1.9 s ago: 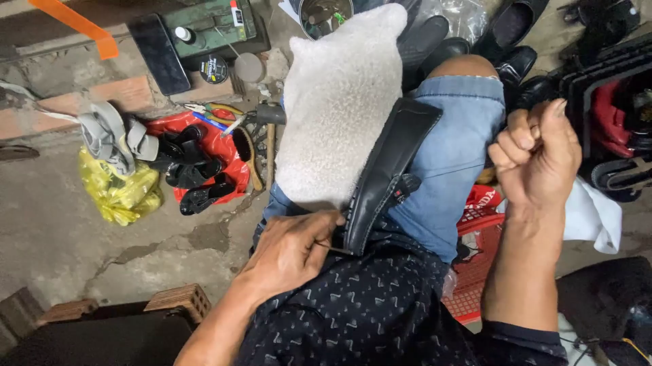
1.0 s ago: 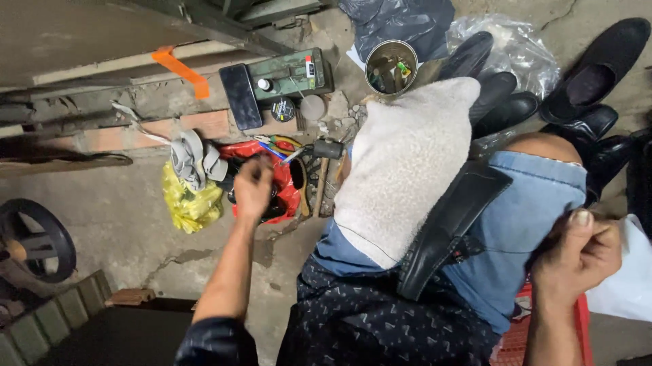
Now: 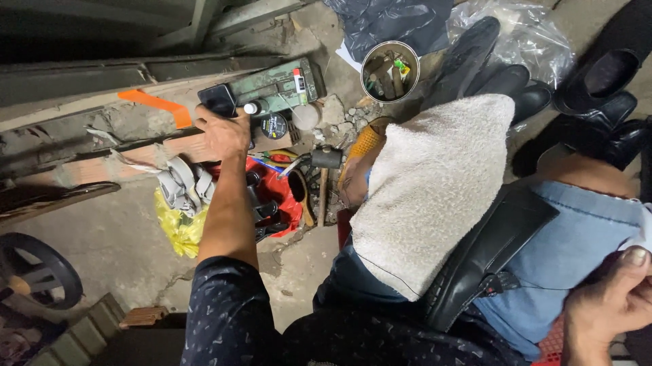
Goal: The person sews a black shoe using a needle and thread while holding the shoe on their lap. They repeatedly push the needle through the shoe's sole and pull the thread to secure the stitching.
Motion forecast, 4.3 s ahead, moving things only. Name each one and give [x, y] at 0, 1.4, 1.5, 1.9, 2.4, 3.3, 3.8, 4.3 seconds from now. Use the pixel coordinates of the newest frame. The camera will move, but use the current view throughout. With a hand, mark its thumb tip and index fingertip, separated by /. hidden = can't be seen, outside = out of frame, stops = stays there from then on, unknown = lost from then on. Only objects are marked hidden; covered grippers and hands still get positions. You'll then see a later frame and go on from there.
black leather loafer: [489, 256] [468, 266] [472, 268] [508, 259] [503, 264] [490, 272] [510, 284] [519, 288]
wooden-handled stitching awl: hidden [404, 349] [396, 351] [402, 354] [410, 359] [385, 353] [387, 315] [398, 340]
black sewing thread: [535, 288] hidden hidden [392, 300] stops
left hand: [241, 109]/[199, 109] [426, 357]/[424, 333] [412, 351]/[417, 345] outside/[420, 343] outside/[415, 355] [400, 357]/[406, 331] [405, 323]/[401, 316] outside/[409, 334]
right hand: [642, 254]/[626, 236] [468, 284]/[469, 266] [464, 281]/[463, 263] [509, 282]/[499, 261] [480, 307]/[471, 282] [464, 313]/[469, 282] [483, 328]/[484, 298] [489, 330]/[486, 303]

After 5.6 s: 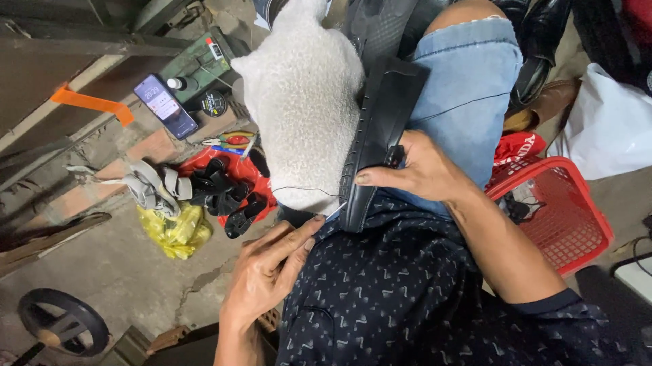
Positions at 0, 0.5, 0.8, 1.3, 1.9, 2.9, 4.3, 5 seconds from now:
black leather loafer: [380, 140] [379, 156] [379, 147] [374, 141] [359, 162] [371, 171] [364, 164] [361, 166]
wooden-handled stitching awl: [319, 224] [317, 224] [324, 217] [329, 214] [301, 214] [302, 225] [288, 227] [261, 233]
black sewing thread: [306, 190] [306, 190] [306, 190] [306, 190] [425, 147] hidden [291, 201] [302, 205]
left hand: [305, 245]/[318, 220] [294, 252]/[319, 230] [293, 243]/[327, 212] [318, 234]/[342, 199] [278, 233]/[304, 207] [287, 226]/[312, 219] [310, 232]/[284, 237] [276, 222]/[284, 234]
right hand: [359, 180]/[365, 170] [365, 228]/[362, 154] [357, 219]/[363, 155] [350, 209]/[353, 156] [435, 168]/[421, 152] [372, 188]/[357, 189] [380, 184]/[358, 176] unknown

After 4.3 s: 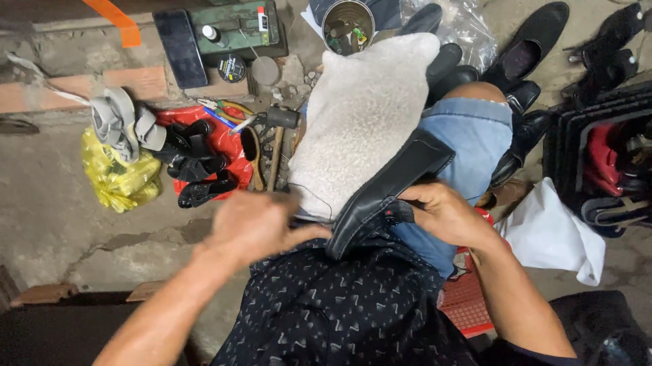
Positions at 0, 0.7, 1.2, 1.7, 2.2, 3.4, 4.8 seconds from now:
wooden-handled stitching awl: [298, 222] [262, 217] [275, 227] [291, 258] [299, 235] [253, 223] [279, 255]
black sewing thread: [311, 198] [313, 205] [309, 203] [315, 205] [316, 202] [314, 212] [317, 207]
left hand: [320, 234]/[288, 230] [283, 213]/[282, 226] [301, 231]/[302, 221] [319, 266]/[319, 256] [314, 243]/[324, 223] [266, 220]/[247, 233] [281, 248]/[284, 228]

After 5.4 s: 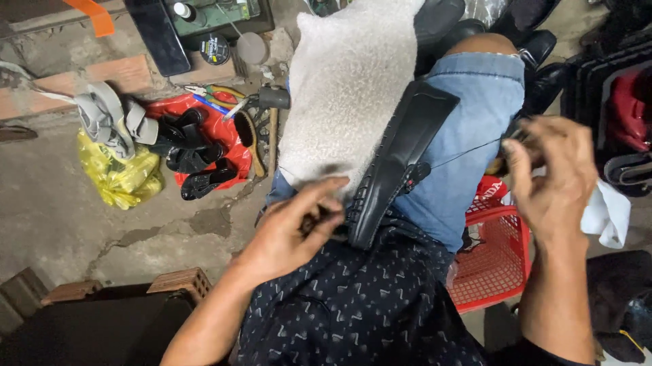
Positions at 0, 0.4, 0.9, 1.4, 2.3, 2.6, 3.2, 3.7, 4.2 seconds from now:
black leather loafer: [399, 163] [399, 163] [399, 163] [399, 163] [399, 163] [399, 163] [399, 163] [386, 180] [390, 171]
wooden-handled stitching awl: [316, 226] [100, 240] [191, 232] [308, 223] [301, 253] [297, 249] [305, 256] [308, 270] [304, 259]
black sewing thread: [464, 154] [444, 150] [460, 149] [341, 188] [329, 210] [330, 215] [327, 220] [327, 216] [328, 212]
left hand: [334, 223]/[342, 185] [75, 206]/[56, 201] [109, 226]/[99, 215] [334, 224]/[337, 199] [312, 233]/[308, 250] [297, 237]/[323, 231] [299, 242]/[299, 256] [299, 261]/[322, 255] [307, 250]/[303, 268]
right hand: [511, 141]/[523, 124] [452, 197]/[444, 158] [497, 134]/[531, 169] [452, 168]/[436, 158] [436, 141]/[448, 147] [567, 102]/[558, 111] [427, 175]/[412, 164] [405, 189]/[432, 197] [407, 166]/[409, 169]

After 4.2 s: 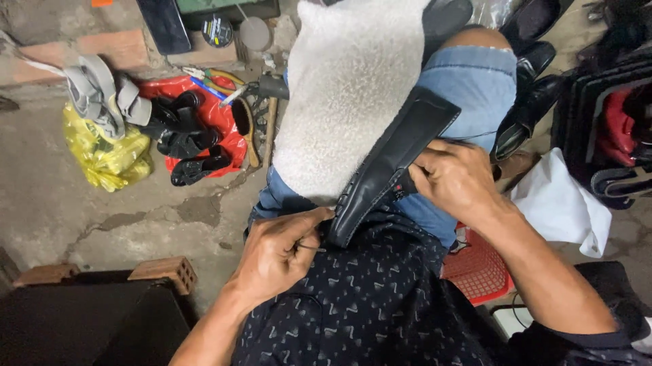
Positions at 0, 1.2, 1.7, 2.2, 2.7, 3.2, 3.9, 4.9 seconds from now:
black leather loafer: [391, 165] [418, 177] [407, 165] [382, 144] [391, 153] [398, 154] [396, 148] [376, 168]
wooden-handled stitching awl: [302, 246] [355, 235] [347, 214] [305, 194] [306, 201] [312, 215] [310, 204] [340, 197]
black sewing thread: [324, 203] [478, 149] [478, 149] [478, 149] [478, 149] [478, 149] [478, 149] [501, 134]
left hand: [305, 238]/[300, 255] [328, 261]/[352, 232] [317, 233]/[344, 208] [270, 214]/[304, 190] [272, 228]/[323, 189] [290, 246]/[334, 202] [282, 235]/[300, 248] [374, 131]/[385, 129]
right hand: [409, 160]/[410, 164] [413, 211]/[401, 194] [396, 200]/[382, 186] [361, 176]/[346, 168] [346, 203]/[342, 191] [354, 208]/[353, 195] [350, 200]/[359, 187] [566, 165]/[530, 140]

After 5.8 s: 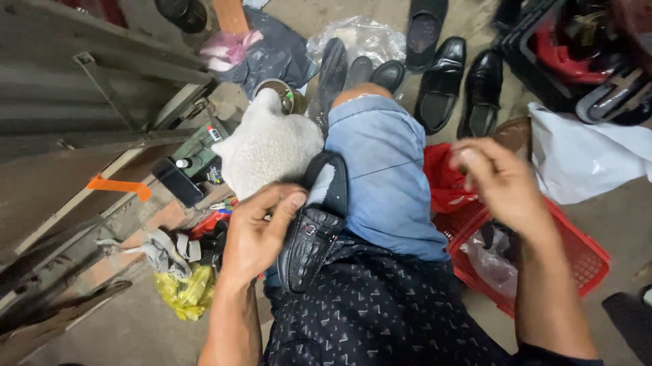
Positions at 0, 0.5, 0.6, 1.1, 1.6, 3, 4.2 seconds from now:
black leather loafer: [314, 222] [314, 222] [314, 222] [314, 222] [318, 225] [333, 218] [349, 211]
wooden-handled stitching awl: hidden hidden hidden [249, 249] [241, 280] [270, 279] [215, 298]
black sewing thread: [387, 168] [357, 210] [357, 208] [340, 202] hidden hidden [293, 248]
left hand: [301, 200]/[308, 195] [311, 204]/[315, 204] [313, 198]/[321, 195] [258, 249]/[250, 240] [243, 286]/[259, 273] [267, 299]/[280, 263] [247, 283]/[242, 280]
right hand: [464, 152]/[451, 153] [365, 215]/[355, 210] [369, 213]/[360, 212] [334, 195]/[322, 194] [326, 233]/[307, 240] [332, 236]/[313, 231] [366, 199]/[364, 201]

